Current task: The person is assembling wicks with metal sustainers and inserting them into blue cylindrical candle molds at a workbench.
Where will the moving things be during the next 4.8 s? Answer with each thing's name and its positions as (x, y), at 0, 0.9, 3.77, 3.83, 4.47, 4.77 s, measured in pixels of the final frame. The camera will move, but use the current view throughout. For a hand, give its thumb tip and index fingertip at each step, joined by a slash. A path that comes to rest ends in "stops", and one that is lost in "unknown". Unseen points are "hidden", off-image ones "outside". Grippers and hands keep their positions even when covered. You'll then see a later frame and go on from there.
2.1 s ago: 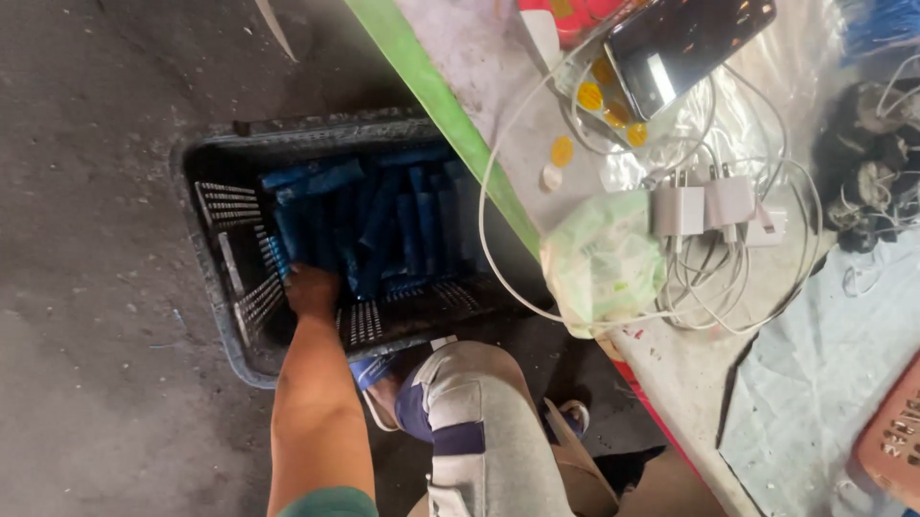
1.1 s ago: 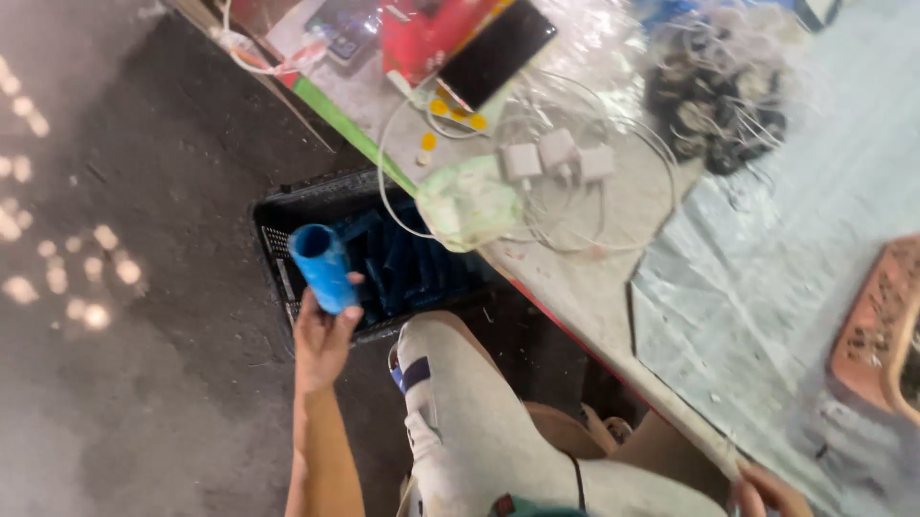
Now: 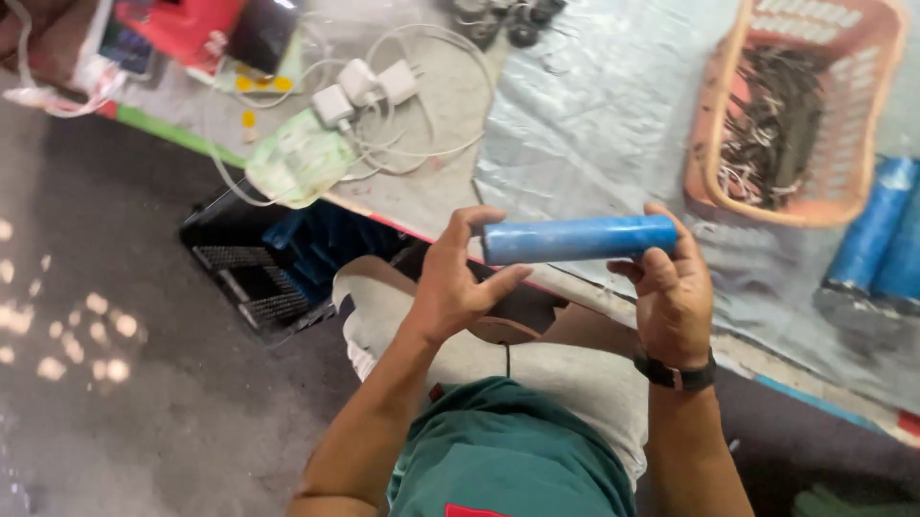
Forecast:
blue cylindrical candle mold: (579, 240) (597, 202) (608, 206) stops
black round sustainer with white wick: hidden hidden (483, 274) (474, 274) (468, 312) (430, 236)
left hand: (526, 274)/(496, 212) (559, 107)/(535, 90) (409, 325)/(424, 261) (397, 340)/(414, 254) (477, 352)/(465, 280) (443, 266)/(439, 216)
right hand: (654, 250)/(657, 208) (575, 216)/(606, 206) (508, 279)/(505, 248) (503, 279)/(501, 249) (488, 323)/(495, 321) (558, 320)/(535, 323)

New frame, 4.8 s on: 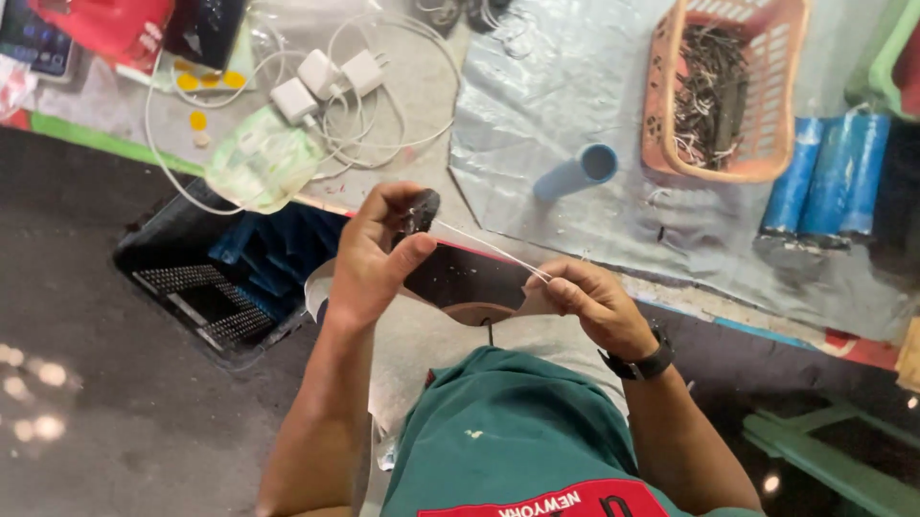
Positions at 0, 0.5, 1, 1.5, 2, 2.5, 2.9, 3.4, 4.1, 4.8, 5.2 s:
black round sustainer with white wick: (420, 215) (447, 197) (436, 197) (480, 230) (505, 275) (513, 311) (605, 217) (480, 281) (467, 260) (466, 270) (447, 265)
left hand: (441, 241)/(426, 194) (446, 220)/(463, 179) (427, 213)/(455, 182) (478, 238)/(483, 205) (530, 273)/(513, 263) (488, 286)/(495, 261) (598, 301)/(602, 239) (492, 290)/(507, 270) (483, 287)/(478, 233) (474, 296)/(481, 239) (463, 295)/(464, 234)
right hand: (550, 281)/(528, 288) (599, 270)/(580, 261) (580, 285)/(577, 279) (611, 282)/(600, 288) (647, 256)/(634, 260) (661, 240)/(652, 243) (608, 296)/(599, 291) (657, 251)/(648, 251) (675, 234)/(665, 226) (624, 229)/(627, 227) (617, 237)/(615, 247)

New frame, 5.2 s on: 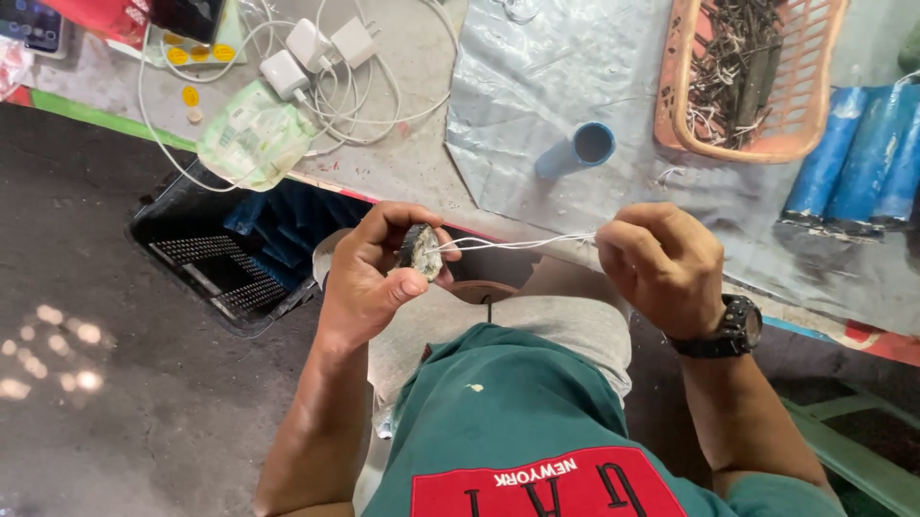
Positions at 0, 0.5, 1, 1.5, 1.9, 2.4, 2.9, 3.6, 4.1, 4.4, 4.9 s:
black round sustainer with white wick: (421, 253) (413, 224) (427, 217) (418, 216) (433, 207) (433, 219) (422, 217) (427, 265) (438, 243) (428, 236) (591, 107)
left hand: (427, 288)/(439, 221) (448, 253)/(413, 196) (460, 251)/(426, 187) (450, 248)/(420, 187) (465, 239)/(438, 179) (459, 254)/(432, 187) (440, 248)/(428, 196) (424, 290)/(446, 226) (440, 312)/(432, 222) (454, 329)/(455, 200) (678, 208)/(698, 66)
right hand: (608, 226)/(604, 237) (589, 286)/(586, 288) (559, 272)/(555, 272) (577, 250)/(576, 244) (576, 246)/(578, 241) (574, 243)/(571, 246) (600, 249)/(597, 258) (591, 235)/(599, 238) (539, 257)/(540, 257) (588, 200)/(594, 203) (644, 116)/(644, 124)

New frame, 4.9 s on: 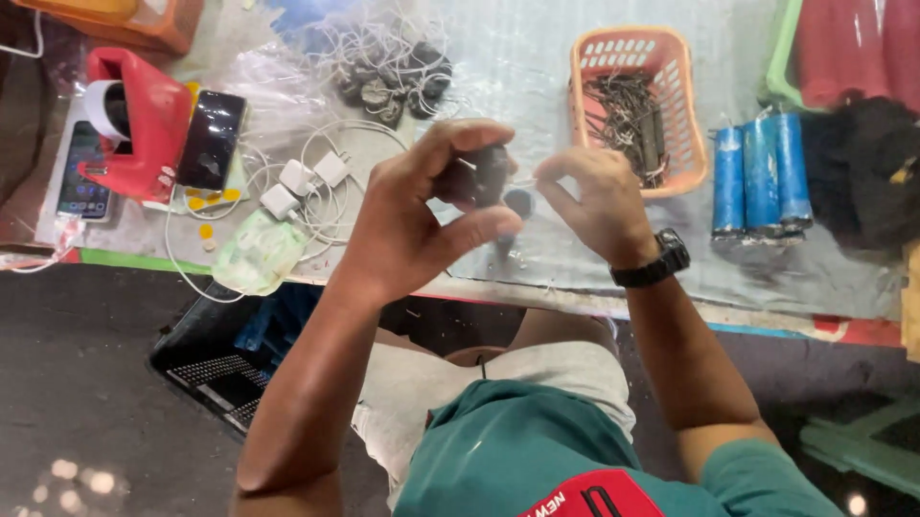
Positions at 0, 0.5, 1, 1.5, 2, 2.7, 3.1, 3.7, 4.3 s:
black round sustainer with white wick: (482, 175) (480, 226) (471, 218) (470, 217) (465, 218) (491, 197) (482, 195) (488, 191) (492, 199)
left hand: (521, 217)/(503, 138) (512, 256)/(500, 186) (509, 249)/(493, 179) (504, 242)/(486, 181) (502, 239)/(478, 184) (528, 208)/(500, 166) (522, 209)/(495, 170) (532, 204)/(506, 169) (516, 191)/(520, 182)
right hand: (538, 176)/(540, 182) (537, 208)/(542, 209) (519, 198)/(527, 202) (538, 203)/(539, 179) (506, 211)/(517, 187) (517, 203)/(520, 200) (511, 208)/(514, 200) (515, 209)/(528, 183) (518, 207)/(518, 194)

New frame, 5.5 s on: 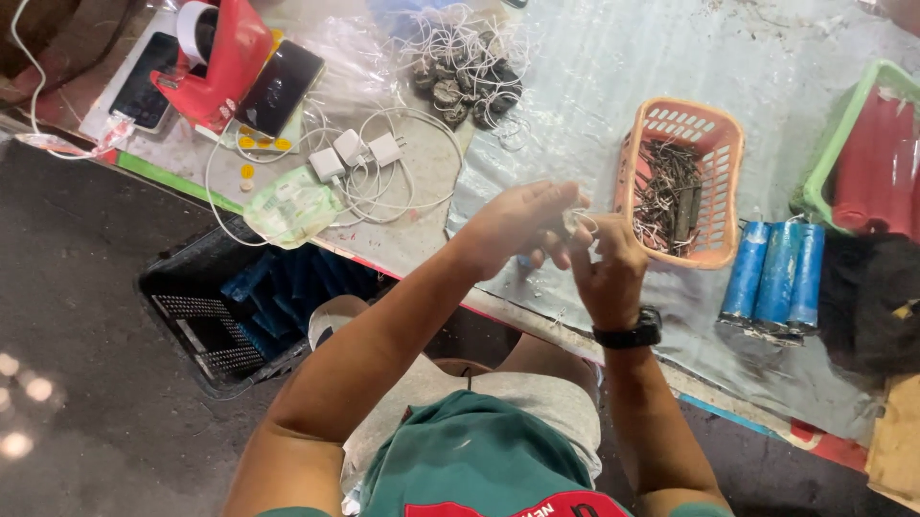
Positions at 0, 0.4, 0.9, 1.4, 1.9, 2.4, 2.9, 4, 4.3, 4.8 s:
black round sustainer with white wick: (569, 224) (555, 234) (540, 226) (546, 226) stops
left hand: (574, 184)/(586, 203) (573, 199)/(572, 210) (573, 242)/(553, 220) (574, 211)/(552, 221) (587, 233)/(554, 224) (565, 244)/(564, 197) (564, 248)/(566, 203) (568, 247)/(562, 200) (572, 248)/(563, 199) (567, 251)/(567, 207)
right hand: (570, 228)/(584, 227) (572, 234)/(574, 238) (569, 241)/(566, 238) (564, 240)/(570, 228) (567, 233)/(570, 235) (566, 236)/(570, 236) (570, 234)/(569, 234) (547, 242)/(579, 209) (548, 242)/(579, 207) (541, 240)/(548, 211)

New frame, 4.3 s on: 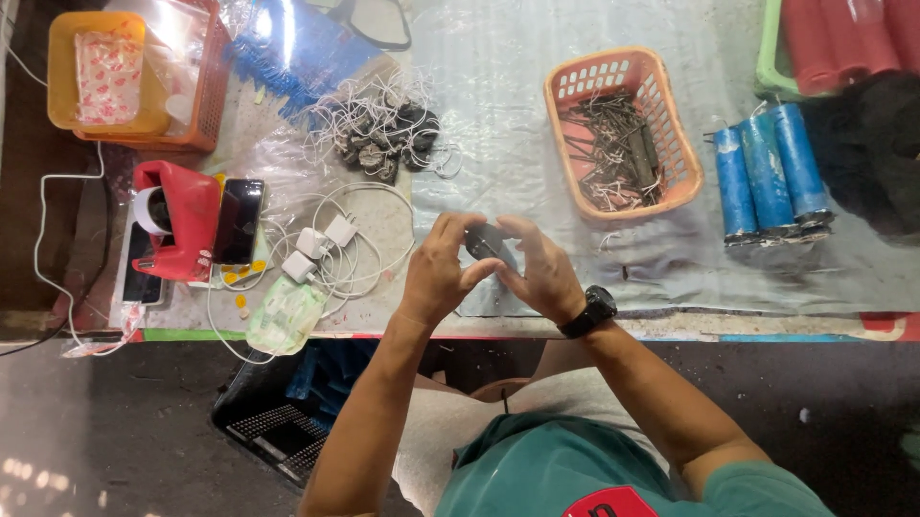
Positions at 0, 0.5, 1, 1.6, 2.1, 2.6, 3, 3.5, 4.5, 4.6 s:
blue cylindrical candle mold: (499, 260) (492, 262) (533, 210) (581, 223) (564, 219) (551, 236) (498, 287) (550, 287) (641, 289) (688, 297)
black round sustainer with white wick: (483, 241) (483, 247) (588, 161) (563, 178) (615, 164) hidden hidden hidden hidden hidden
left hand: (505, 261)/(483, 219) (505, 265)/(490, 224) (470, 263)/(433, 212) (532, 389)/(508, 299) (508, 314)/(499, 303) (479, 261)/(475, 274) (469, 269)/(458, 278) (513, 288)/(499, 283) (589, 168)/(584, 158) (602, 158)/(602, 154)
right hand: (487, 263)/(501, 218) (485, 261)/(469, 238) (561, 179)/(589, 153) (589, 197)/(555, 181) (617, 187)/(599, 164) (555, 223)/(541, 225) (541, 289)/(519, 300) (505, 297)/(506, 288) (689, 284)/(687, 282) (740, 295)/(736, 294)

